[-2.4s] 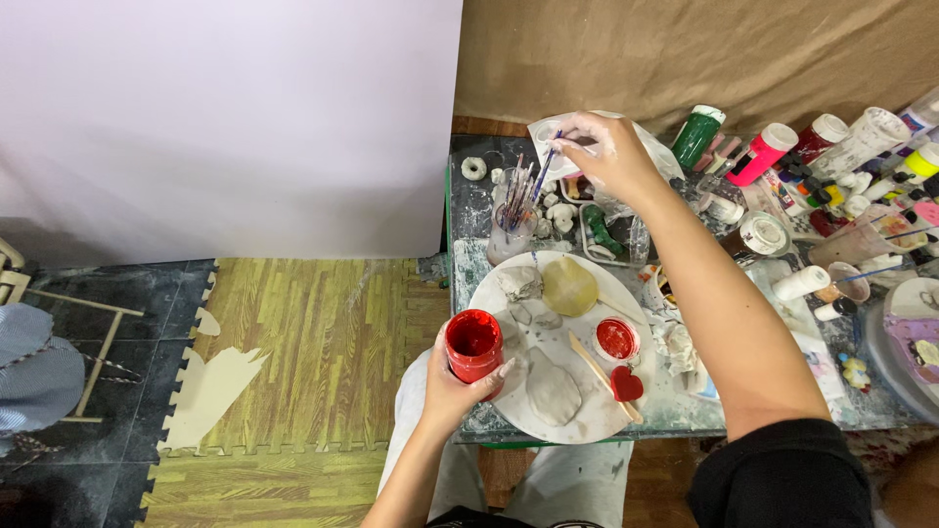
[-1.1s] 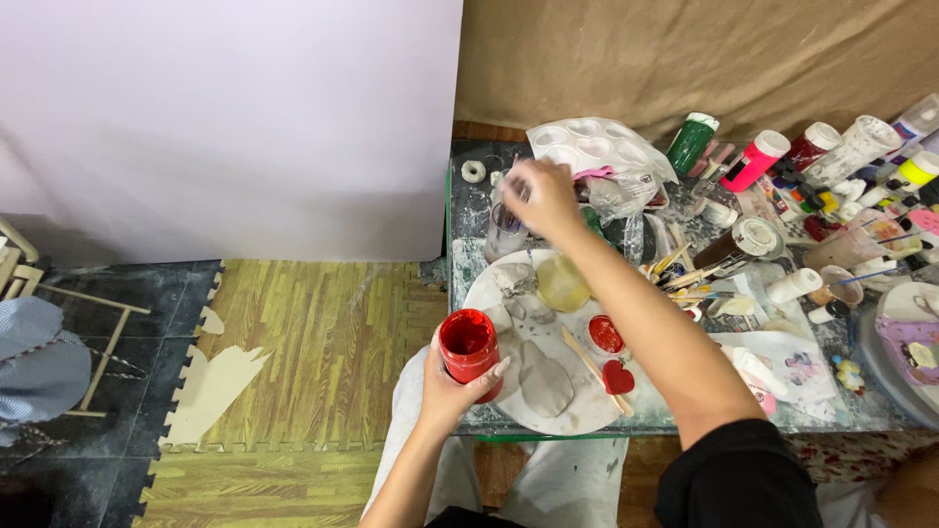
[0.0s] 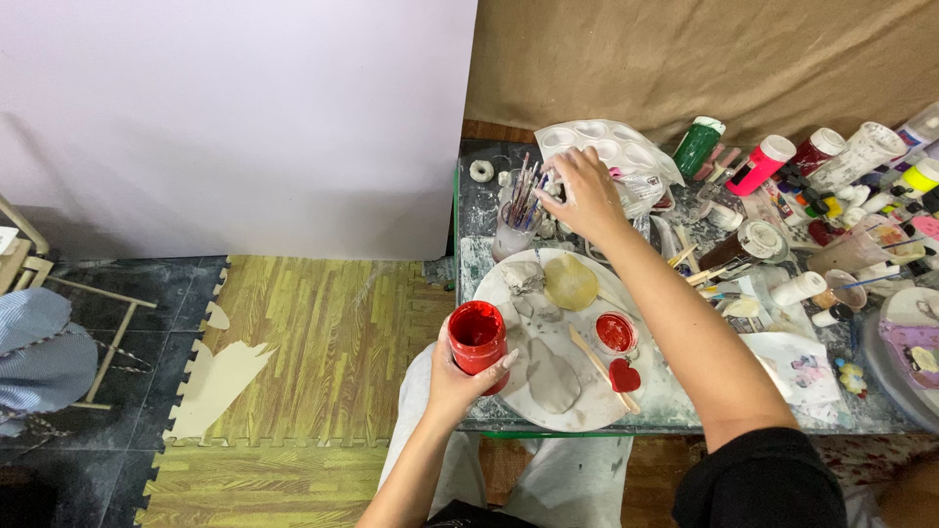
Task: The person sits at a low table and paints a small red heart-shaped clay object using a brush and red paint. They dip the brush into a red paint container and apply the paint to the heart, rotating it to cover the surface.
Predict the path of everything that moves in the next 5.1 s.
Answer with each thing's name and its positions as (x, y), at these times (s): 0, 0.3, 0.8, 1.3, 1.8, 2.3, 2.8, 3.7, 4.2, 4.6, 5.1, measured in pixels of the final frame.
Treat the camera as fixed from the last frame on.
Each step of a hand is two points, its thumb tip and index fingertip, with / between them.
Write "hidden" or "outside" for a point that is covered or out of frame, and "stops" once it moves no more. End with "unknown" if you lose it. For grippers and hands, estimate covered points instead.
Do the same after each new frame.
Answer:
open red paint jar: (478, 343) (478, 344) (484, 356) (495, 351) (479, 348) (518, 358) (521, 358) (528, 367) (459, 346) (454, 328) (455, 334)
thin dark paintbrush: hidden hidden (540, 197) (545, 194) (789, 297) (714, 334) (737, 346) (720, 336) (728, 292) (541, 186) hidden
left hand: (514, 361)/(478, 316) (512, 363)/(476, 316) (515, 368)/(485, 324) (528, 369)/(499, 327) (514, 369)/(481, 323) (553, 386)/(525, 337) (559, 389)/(530, 338) (563, 402)/(536, 345) (499, 367)/(472, 322) (492, 354)/(455, 300) (491, 359)/(460, 308)
right hand: (537, 196)/(550, 177) (517, 196)/(519, 181) (554, 165)/(565, 162) (552, 173)/(563, 172) (836, 282)/(849, 294) (723, 328)/(723, 335) (759, 349)/(739, 347) (735, 330)/(721, 332) (746, 286)/(739, 293) (545, 179)/(560, 166) (518, 185)/(525, 178)

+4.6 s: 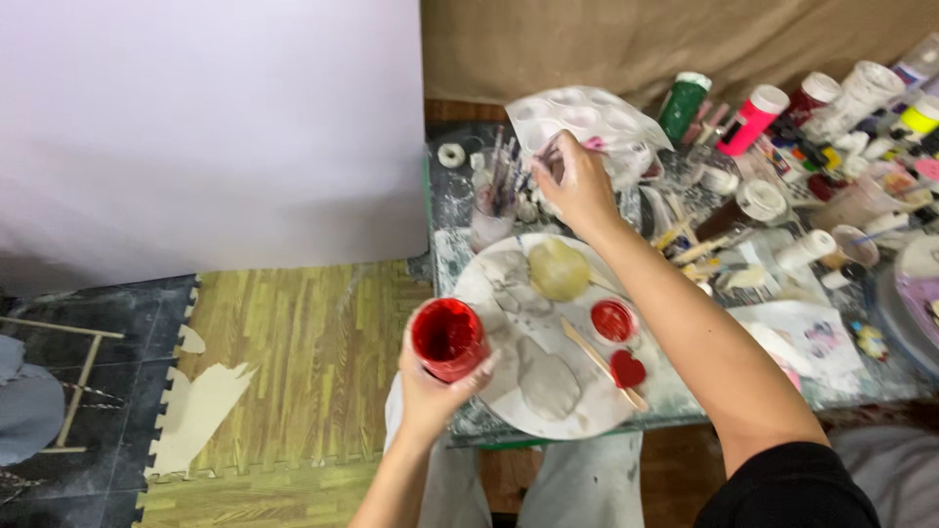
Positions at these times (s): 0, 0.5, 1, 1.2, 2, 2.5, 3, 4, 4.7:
open red paint jar: (449, 339) (450, 344) (458, 346) (463, 345) (476, 348) (470, 353) (468, 353) (471, 356) (481, 366)
thin reddish-brown paintbrush: hidden (503, 178) (520, 137) (538, 118) (516, 163) (506, 179) (523, 146) (509, 170) (547, 144)
left hand: (493, 363)/(447, 307) (493, 369)/(454, 315) (502, 373)/(463, 322) (506, 372)/(467, 320) (515, 377)/(479, 319) (510, 380)/(473, 325) (508, 380)/(471, 325) (511, 384)/(473, 327) (522, 394)/(482, 333)
right hand: (532, 162)/(547, 146) (503, 171)/(510, 162) (540, 98)/(546, 96) (568, 69)/(576, 71) (540, 130)/(532, 112) (509, 162)/(512, 158) (539, 101)/(536, 97) (502, 140)/(509, 132) (581, 98)/(593, 91)

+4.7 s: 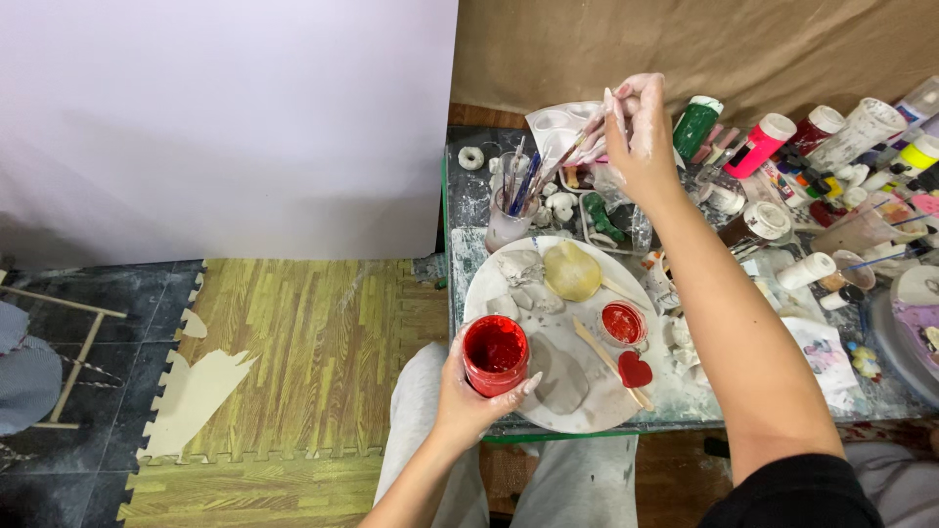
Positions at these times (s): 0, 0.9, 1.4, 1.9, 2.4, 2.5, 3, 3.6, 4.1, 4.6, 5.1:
open red paint jar: (496, 356) (502, 357) (494, 348) (496, 348) (488, 344) (486, 345) (496, 349) (525, 353) (525, 358) (500, 354) (468, 350)
thin reddish-brown paintbrush: (572, 148) (547, 152) (535, 154) (545, 152) (541, 161) (544, 162) (719, 192) (715, 330) (730, 330) (771, 329) (636, 187)
left hand: (535, 385)/(498, 325) (541, 390)/(505, 330) (531, 380)/(496, 323) (532, 377)/(497, 322) (526, 372)/(490, 319) (525, 371)/(489, 319) (536, 374)/(497, 323) (566, 384)/(533, 331) (565, 387)/(535, 336) (540, 380)/(502, 329) (511, 377)/(466, 320)
right hand: (609, 107)/(621, 101) (518, 164)/(525, 148) (548, 114)/(553, 115) (564, 106)/(571, 106) (557, 127)/(565, 117) (558, 124)/(563, 116) (757, 151)/(748, 144) (747, 323)/(740, 325) (778, 333)/(762, 334) (854, 338)/(834, 342) (666, 192)/(661, 182)

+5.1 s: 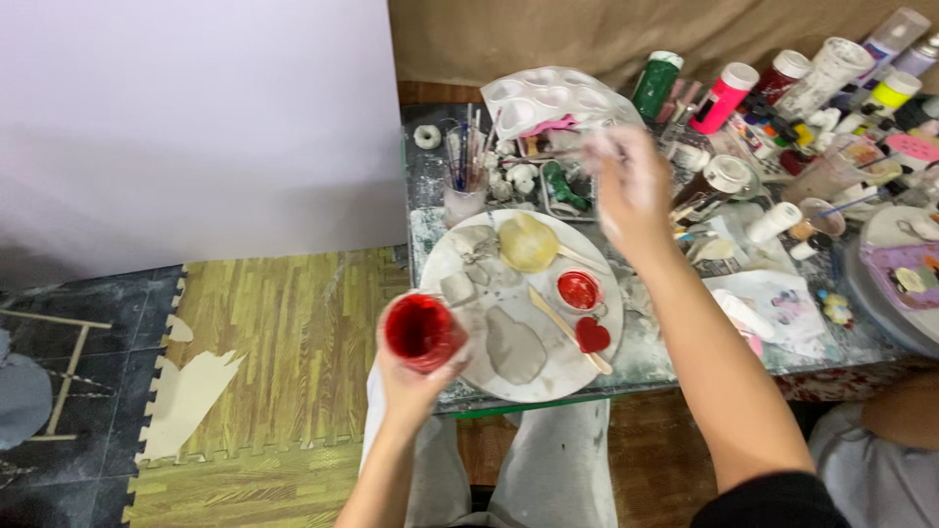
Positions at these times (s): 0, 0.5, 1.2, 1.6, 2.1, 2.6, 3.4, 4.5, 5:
open red paint jar: (423, 333) (474, 306) (452, 297) stops
clear plastic brush cup: (465, 199) (465, 199) (465, 199) (465, 199) (465, 199) (465, 199) (465, 199) (465, 199) (460, 177)
thin reddish-brown paintbrush: (575, 151) (479, 149) (477, 137) (479, 135) (481, 134) (483, 113) (478, 123) hidden hidden
left hand: (467, 355)/(419, 303) (507, 330)/(467, 275) (451, 309)/(402, 245) (454, 170)/(430, 137) (464, 137)/(458, 134) (456, 144)/(450, 110) (465, 143)/(458, 138) (453, 112)/(448, 86) (471, 207)/(454, 160)
right hand: (606, 153)/(599, 143) (476, 143)/(501, 91) (478, 100)/(477, 99) (464, 138)/(464, 119) (494, 85)/(494, 83) (505, 61)/(506, 56) (493, 77)/(504, 71) (481, 130)/(489, 125) (474, 137)/(475, 131)

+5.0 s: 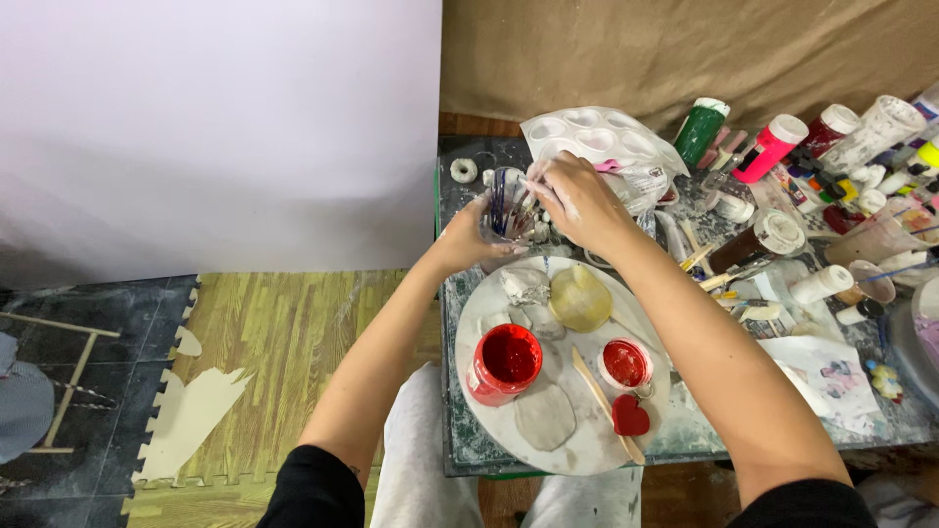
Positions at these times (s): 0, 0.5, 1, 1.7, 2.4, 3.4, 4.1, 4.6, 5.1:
right hand: (533, 189)/(535, 184) (520, 205)/(539, 155) (538, 185)/(543, 173) (552, 180)/(555, 172) (536, 192)/(540, 196) (529, 188)/(544, 148) (538, 186)/(549, 148) (526, 170)/(528, 161) (525, 167)/(528, 155)

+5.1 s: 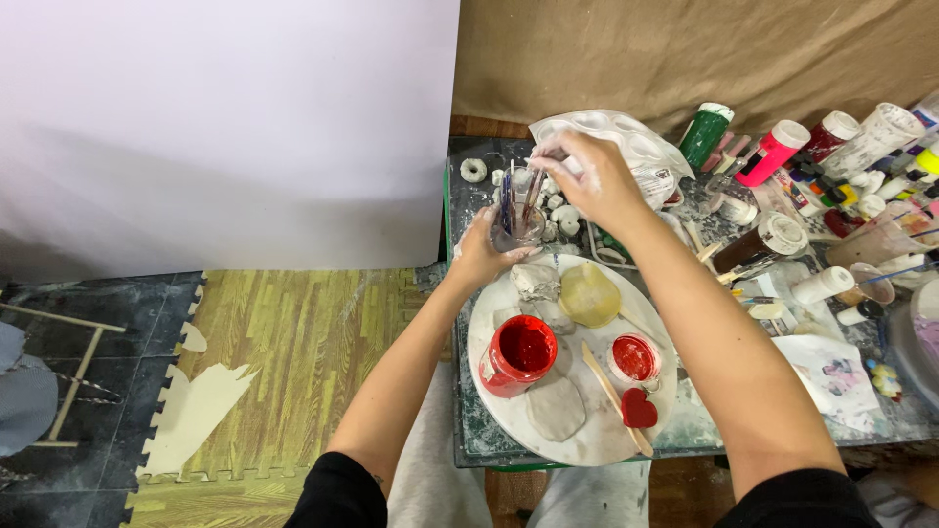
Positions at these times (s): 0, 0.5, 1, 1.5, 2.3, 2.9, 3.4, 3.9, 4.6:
thin reddish-brown paintbrush: hidden hidden (547, 206) (546, 203) (581, 200) (611, 156) hidden hidden hidden
left hand: (531, 254)/(504, 204) (523, 259)/(498, 212) (505, 268)/(492, 231) (507, 265)/(493, 222) (520, 257)/(497, 207) (524, 254)/(506, 206) (526, 248)/(512, 199) (511, 217)/(507, 205) (524, 175)/(519, 170)
right hand: (539, 165)/(543, 152) (534, 237)/(531, 214) (568, 209)/(576, 194) (563, 207)/(568, 195) (611, 192)/(623, 185) (685, 132)/(693, 134) (579, 178)/(580, 165) (514, 200)/(521, 184) (557, 162)/(566, 161)

